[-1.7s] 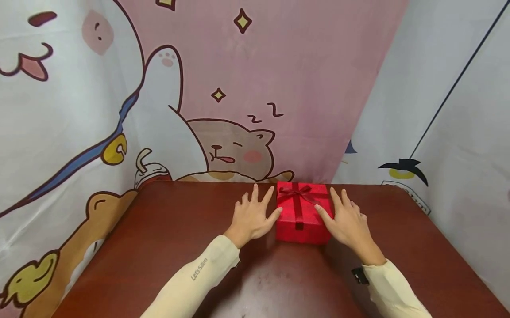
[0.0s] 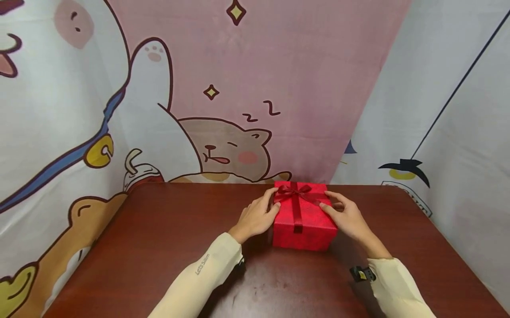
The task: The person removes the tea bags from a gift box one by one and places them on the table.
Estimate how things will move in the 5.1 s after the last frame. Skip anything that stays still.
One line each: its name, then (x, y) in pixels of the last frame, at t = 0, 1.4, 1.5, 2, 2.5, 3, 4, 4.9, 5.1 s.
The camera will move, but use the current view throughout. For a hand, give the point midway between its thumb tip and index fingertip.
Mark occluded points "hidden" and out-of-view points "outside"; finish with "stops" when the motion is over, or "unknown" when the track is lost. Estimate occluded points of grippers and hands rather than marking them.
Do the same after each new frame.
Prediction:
red gift box lid with ribbon bow: (303, 206) (278, 202) (273, 202) (252, 203) (235, 204) (219, 208) (208, 216) (207, 222) (205, 223)
left hand: (285, 197) (260, 187) (257, 187) (239, 189) (223, 190) (212, 195) (205, 206) (206, 211) (205, 211)
right hand: (329, 198) (307, 189) (304, 189) (284, 190) (269, 190) (257, 196) (245, 206) (244, 214) (243, 216)

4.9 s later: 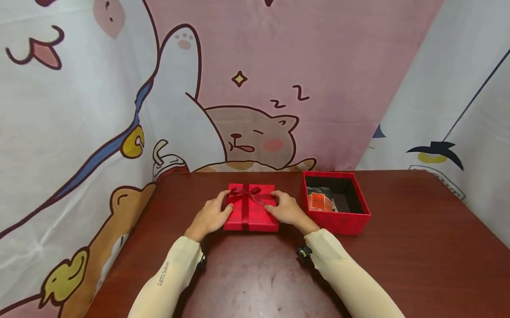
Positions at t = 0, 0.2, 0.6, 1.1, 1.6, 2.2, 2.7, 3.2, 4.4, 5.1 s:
left hand: (236, 198) (235, 199) (236, 200) (235, 203) (233, 201) (245, 187) (269, 185) (295, 186) (318, 186) (317, 186)
right hand: (273, 201) (273, 202) (272, 203) (272, 204) (276, 198) (276, 186) (287, 185) (313, 184) (328, 191) (329, 195)

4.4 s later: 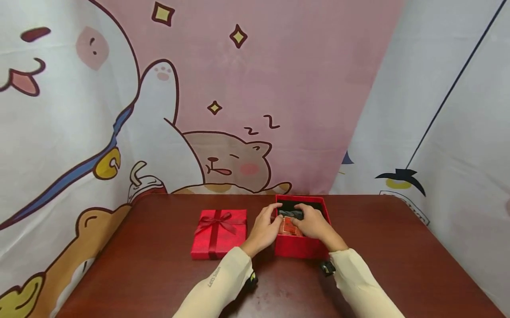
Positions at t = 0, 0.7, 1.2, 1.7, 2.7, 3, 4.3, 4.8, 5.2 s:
right hand: (298, 215) (299, 219) (301, 218) (302, 215) (296, 227) (297, 225) (305, 214) (310, 215) (310, 217)

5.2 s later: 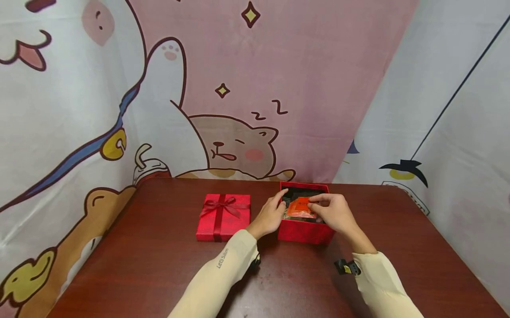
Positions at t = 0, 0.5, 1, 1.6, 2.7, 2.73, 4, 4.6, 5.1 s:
orange and black tea bag: (301, 206) (301, 210) (300, 215) (300, 224) (294, 250) (295, 251) (295, 271) stops
right hand: (314, 204) (315, 210) (312, 214) (312, 222) (306, 252) (307, 253) (309, 272) (312, 272) (318, 272)

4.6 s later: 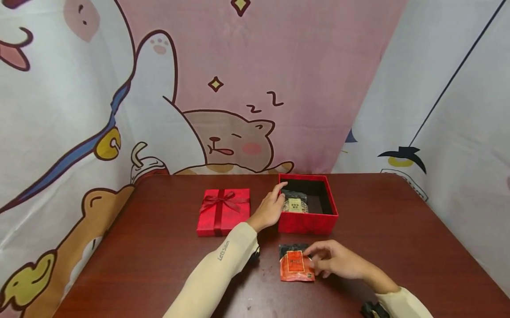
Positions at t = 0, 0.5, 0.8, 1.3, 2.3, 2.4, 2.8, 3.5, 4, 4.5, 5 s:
right hand: (313, 262) (319, 262) (323, 259) (329, 251) (334, 231) (334, 229) (332, 221) (329, 204) (326, 198) (321, 195) (318, 195)

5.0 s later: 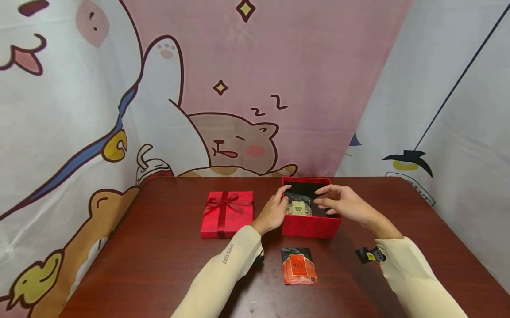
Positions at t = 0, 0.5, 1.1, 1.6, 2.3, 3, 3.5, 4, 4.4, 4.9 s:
right hand: (322, 197) (318, 197) (316, 196) (314, 195) (313, 195) (309, 194) stops

